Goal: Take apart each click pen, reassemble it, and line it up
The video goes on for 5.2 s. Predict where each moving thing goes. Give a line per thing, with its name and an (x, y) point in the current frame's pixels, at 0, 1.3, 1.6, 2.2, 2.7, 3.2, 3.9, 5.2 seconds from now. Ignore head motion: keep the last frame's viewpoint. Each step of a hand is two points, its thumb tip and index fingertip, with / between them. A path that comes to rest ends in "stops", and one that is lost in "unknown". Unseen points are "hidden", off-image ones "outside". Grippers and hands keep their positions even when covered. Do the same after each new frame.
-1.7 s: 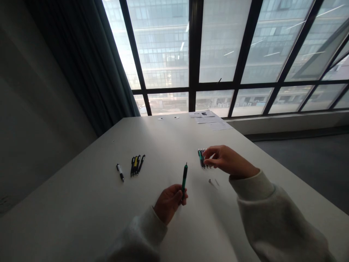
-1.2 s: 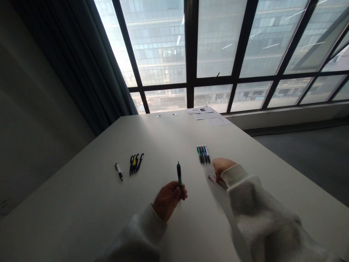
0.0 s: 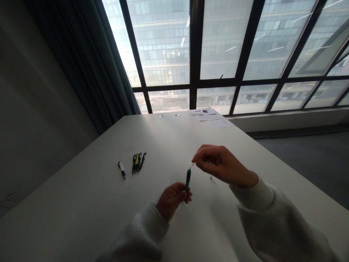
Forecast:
small pen spring: (193, 164) (201, 168) (197, 166) (191, 164) hidden hidden hidden hidden
silver pen tip cone: (211, 178) hidden hidden hidden (199, 162) (198, 163) (198, 165) hidden
right hand: (197, 165)/(193, 164) (205, 168)/(199, 170) (200, 171)/(194, 167) (214, 186)/(211, 181) (199, 167)/(198, 162) (199, 167)/(197, 161) (198, 168)/(195, 164) (194, 161)/(203, 169)

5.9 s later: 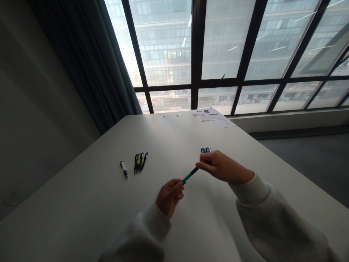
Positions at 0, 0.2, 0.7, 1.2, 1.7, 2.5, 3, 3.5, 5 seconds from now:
green click pen: (188, 177) (186, 176) (175, 176) (177, 181) (218, 155) (181, 167) (182, 165) (195, 161) (201, 154)
left hand: (182, 184)/(182, 183) (177, 181)/(177, 179) (163, 175)/(166, 172) (169, 178)/(172, 171) (176, 174)/(184, 180) (185, 180)/(187, 184) (186, 182)/(185, 181) (187, 183)/(183, 181) (188, 184)/(185, 183)
right hand: (194, 165)/(207, 171) (191, 166)/(209, 176) (184, 176)/(186, 184) (175, 188)/(177, 191) (228, 133)/(228, 156) (179, 175)/(182, 175) (184, 174)/(185, 178) (196, 167)/(197, 166) (202, 165)/(202, 167)

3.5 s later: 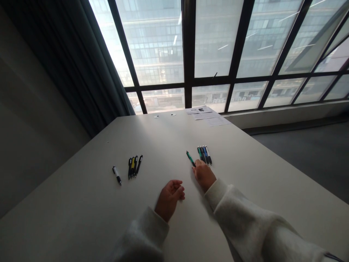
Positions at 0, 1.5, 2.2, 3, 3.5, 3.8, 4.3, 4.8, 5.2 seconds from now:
green click pen: (193, 162) (200, 154) (200, 154) (200, 155) (200, 155) (196, 156) stops
black click pen: (139, 164) (139, 164) (139, 164) (139, 164) (139, 164) (139, 164) (137, 165) (141, 165) (162, 160)
left hand: (186, 186)/(182, 184) (187, 187)/(183, 186) (186, 188)/(183, 187) (187, 188)/(184, 187) (188, 188)/(184, 187) (167, 178)/(165, 178) (137, 175)/(137, 174) (135, 170)/(134, 170) (149, 166)/(147, 165)
right hand: (194, 167)/(194, 166) (200, 165)/(200, 167) (199, 166)/(200, 168) (199, 166)/(201, 168) (197, 166)/(200, 168) (197, 168)/(199, 170) (189, 172)/(192, 174) (185, 178)/(189, 181) (185, 161)/(185, 157)

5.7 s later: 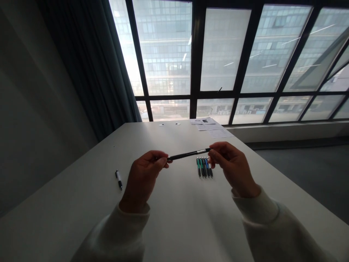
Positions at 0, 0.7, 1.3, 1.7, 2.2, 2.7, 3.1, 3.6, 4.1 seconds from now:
black click pen: (188, 154) (188, 152) (188, 154) (189, 155) (189, 156) (189, 157) (189, 159) (189, 161) (189, 162)
silver pen tip cone: (170, 159) (162, 153) (162, 155) (162, 157) (164, 158) (164, 159) (163, 161) (163, 163) (162, 165)
left hand: (167, 157)/(166, 155) (160, 155)/(155, 150) (158, 155)/(159, 154) (158, 154)/(160, 159) (159, 154)/(162, 164) (159, 154)/(161, 169) (159, 154)/(159, 174) (158, 155)/(156, 177) (158, 156)/(155, 180)
right hand: (211, 153)/(211, 149) (220, 155)/(220, 149) (220, 154)/(218, 152) (221, 154)/(218, 158) (222, 152)/(219, 159) (222, 152)/(221, 168) (222, 152)/(224, 173) (220, 153)/(225, 175) (220, 154)/(226, 177)

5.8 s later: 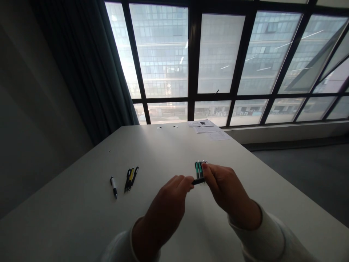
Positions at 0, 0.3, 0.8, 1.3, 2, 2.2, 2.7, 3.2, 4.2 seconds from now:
black click pen: (197, 181) (188, 185) (191, 181) (192, 186) (179, 187) (180, 187) (179, 186) (182, 184) (178, 185)
left hand: (189, 187)/(196, 187) (198, 188)/(201, 182) (191, 184)/(197, 185) (193, 184)/(195, 193) (189, 182)/(183, 195) (189, 183)/(183, 195) (189, 182)/(182, 194) (192, 181)/(193, 188) (185, 182)/(187, 187)
right hand: (202, 167)/(210, 184) (202, 174)/(202, 178) (200, 180)/(201, 182) (202, 184)/(199, 183) (197, 187)/(198, 188) (198, 193)/(196, 194) (197, 194)/(197, 193) (196, 184)/(192, 176) (206, 170)/(208, 171)

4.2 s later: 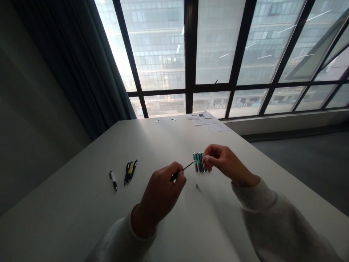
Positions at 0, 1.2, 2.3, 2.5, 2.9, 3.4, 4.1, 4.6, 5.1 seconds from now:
black click pen: (174, 176) (175, 179) (176, 180) (175, 176) (176, 177) (160, 158) (163, 159) (165, 159) (166, 159)
small pen spring: (203, 159) hidden (203, 187) stops
thin black ink refill: (188, 166) (190, 169) (193, 165) (191, 162) (199, 152) (179, 187) (189, 191) stops
left hand: (182, 172)/(184, 177) (183, 175)/(183, 180) (190, 172)/(190, 181) (188, 169)/(189, 179) (189, 170)/(190, 180) (165, 157)/(170, 154) (169, 159)/(172, 153) (170, 159)/(174, 154) (172, 160)/(175, 155)
right hand: (203, 161)/(205, 161) (206, 188)/(206, 191) (192, 173)/(188, 167) (190, 171)/(187, 166) (191, 164)/(191, 165) (182, 193)/(186, 200) (192, 207)/(190, 208) stops

